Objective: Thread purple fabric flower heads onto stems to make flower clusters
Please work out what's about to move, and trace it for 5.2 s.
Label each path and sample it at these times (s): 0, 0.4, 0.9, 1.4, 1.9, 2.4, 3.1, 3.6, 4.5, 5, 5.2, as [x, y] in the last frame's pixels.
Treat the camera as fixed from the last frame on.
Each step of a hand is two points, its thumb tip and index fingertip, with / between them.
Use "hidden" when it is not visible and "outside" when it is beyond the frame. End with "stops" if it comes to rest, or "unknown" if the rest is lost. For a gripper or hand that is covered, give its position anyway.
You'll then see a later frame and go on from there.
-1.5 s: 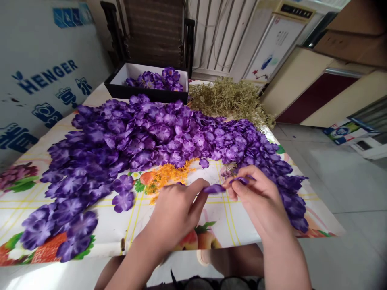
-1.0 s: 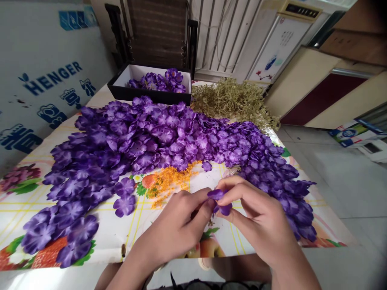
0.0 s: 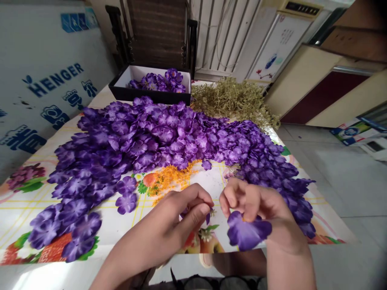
green stem with purple flowers: [204, 217] [213, 234] [198, 235] [200, 220] [208, 237] [206, 232] [199, 214] [193, 237] [191, 209] [193, 205] [193, 201]
large purple fabric flower: [248, 231] [242, 235] [228, 227] [228, 225] [225, 234] [214, 201] [205, 192] [200, 189] [196, 185] [201, 181] hidden
left hand: [209, 206]/[212, 214] [216, 212]/[220, 212] [219, 207]/[216, 220] [223, 209]/[225, 219] [218, 223]/[212, 236] [212, 203]/[202, 221] [203, 196]/[195, 211] [199, 189]/[196, 205] [201, 195]/[203, 205] [200, 178]/[198, 184] [199, 176]/[197, 180]
right hand: [249, 224]/[251, 226] [237, 229]/[238, 226] [226, 218]/[231, 225] [236, 215]/[234, 226] [234, 223]/[234, 238] [215, 205]/[226, 186] [202, 194]/[206, 201] [218, 186]/[209, 186] [201, 186]/[199, 189] [208, 174]/[204, 176] [225, 154]/[220, 154]

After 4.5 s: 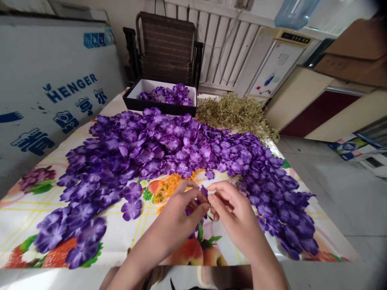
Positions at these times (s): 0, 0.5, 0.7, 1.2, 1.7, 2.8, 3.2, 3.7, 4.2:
green stem with purple flowers: [198, 216] [200, 212] [201, 208] [202, 209] [197, 212] [184, 219] [194, 230] [163, 212] hidden
small purple fabric flower: hidden hidden hidden hidden [204, 183] [190, 181] [204, 188] [212, 193] [215, 191]
orange plastic stamen: hidden hidden hidden hidden hidden [210, 185] [207, 193] hidden hidden
left hand: [209, 203]/[210, 213] [207, 186]/[205, 192] [207, 184]/[204, 188] [207, 183]/[208, 184] [199, 186]/[202, 188] [188, 184]/[179, 198] [204, 193]/[200, 208] [205, 200]/[206, 210] unknown
right hand: [209, 194]/[207, 197] [214, 183]/[210, 184] [230, 164]/[224, 164] [231, 159]/[223, 152] [221, 170]/[216, 176] [207, 187]/[208, 186] [208, 194]/[209, 197] [207, 193]/[207, 184] [213, 188]/[212, 188]

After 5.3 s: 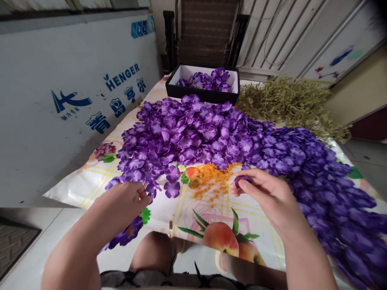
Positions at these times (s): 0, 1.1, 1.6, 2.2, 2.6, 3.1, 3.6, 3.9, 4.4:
green stem with purple flowers: [126, 232] [236, 231] [246, 239] [243, 206] [258, 233] [252, 237] [243, 226] [245, 220] [239, 200]
small purple fabric flower: [243, 181] [286, 196] [267, 186] hidden hidden hidden hidden hidden hidden
large purple fabric flower: [150, 190] [244, 179] [257, 195] [272, 189] [278, 223] [281, 233] [264, 214] [257, 199] [260, 185]
left hand: [150, 197]/[139, 206] [245, 184]/[236, 205] [257, 197]/[253, 214] [241, 189]/[249, 197] [261, 202]/[263, 215] [266, 215]/[256, 223] [253, 206]/[242, 215] [264, 192]/[243, 200] [247, 192]/[254, 197]
right hand: [237, 180]/[236, 178] [283, 191]/[283, 191] [271, 194]/[269, 200] [267, 189]/[271, 191] [279, 213]/[290, 232] [286, 222]/[294, 243] [261, 207]/[272, 221] [253, 193]/[262, 201] [261, 179]/[259, 184]

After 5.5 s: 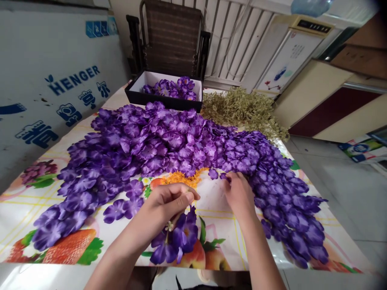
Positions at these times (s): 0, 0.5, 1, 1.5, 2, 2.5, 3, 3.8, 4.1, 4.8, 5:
green stem with purple flowers: [175, 239] [176, 253] [159, 242] [154, 237] [159, 229] [158, 240] [157, 250] [164, 230] [163, 228] [164, 237] [166, 236]
small purple fabric flower: [224, 176] [210, 196] [174, 181] [173, 179] [181, 178] [182, 185] [184, 193] [186, 182] [185, 181] [186, 185] [187, 185]
orange plastic stamen: hidden hidden hidden hidden [201, 186] [204, 192] [207, 202] [206, 191] [199, 195] [206, 196] [209, 197]
left hand: [197, 193]/[196, 204] [202, 196]/[199, 215] [171, 181]/[170, 197] [169, 181]/[167, 199] [179, 180]/[168, 200] [181, 187]/[168, 209] [183, 194]/[170, 217] [184, 183]/[172, 205] [182, 183]/[172, 204] [184, 187]/[171, 211] [183, 187]/[172, 209]
right hand: [227, 181]/[224, 179] [211, 195]/[203, 189] [195, 198]/[193, 195] [200, 192]/[197, 193] [200, 188]/[198, 187] [203, 194]/[205, 195] [208, 201]/[200, 196] [203, 196]/[197, 192] [198, 198]/[194, 189] [209, 192]/[209, 192] [222, 188]/[221, 185]

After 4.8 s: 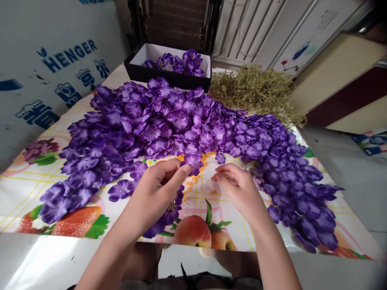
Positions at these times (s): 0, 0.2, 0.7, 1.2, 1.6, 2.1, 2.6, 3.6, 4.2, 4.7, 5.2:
green stem with purple flowers: [168, 216] [170, 215] [174, 225] [166, 228] [139, 222] [112, 216] [90, 211] hidden [170, 221] [187, 199] [195, 203]
small purple fabric flower: [193, 164] [193, 163] [205, 177] [202, 179] [201, 176] [210, 178] [217, 179] [185, 199] [200, 190] [215, 185] hidden
large purple fabric flower: [138, 171] [138, 171] [138, 171] [138, 171] [138, 171] [138, 171] [145, 171] [166, 172] [195, 180] [212, 182] [230, 183]
orange plastic stamen: [214, 177] [217, 177] [225, 178] [209, 184] [205, 181] hidden hidden hidden hidden hidden hidden
left hand: [190, 167]/[176, 190] [189, 166]/[177, 189] [205, 179]/[192, 199] [205, 183]/[193, 202] [203, 181]/[191, 198] [204, 186]/[199, 199] [150, 178]/[154, 177] [157, 174]/[154, 182] [190, 180]/[190, 193] [210, 183]/[209, 195] [202, 181]/[207, 184]
right hand: [215, 174]/[215, 174] [230, 170]/[228, 168] [226, 179]/[222, 179] [212, 182]/[209, 186] [206, 180]/[208, 185] [208, 179]/[206, 170] [215, 173]/[213, 177] [179, 194]/[178, 195] [198, 190]/[196, 189] [211, 186]/[221, 186] [227, 181]/[237, 180]

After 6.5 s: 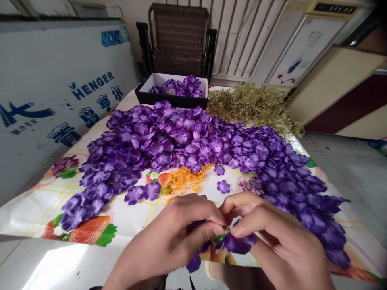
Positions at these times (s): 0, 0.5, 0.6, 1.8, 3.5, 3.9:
green stem with purple flowers: [198, 250] [183, 252] [181, 239] [209, 210] [167, 214] [171, 224]
large purple fabric flower: [238, 242] [212, 234] [203, 200] [204, 180] hidden hidden
left hand: [222, 226]/[226, 240] [205, 222]/[203, 236] [200, 198]/[199, 211] [216, 200]/[216, 197] [173, 176]/[177, 193] [184, 184]/[185, 201]
right hand: [236, 228]/[239, 249] [205, 224]/[216, 237] [203, 200]/[206, 201] [213, 187]/[210, 186] [229, 186]/[220, 188] [228, 181]/[221, 182]

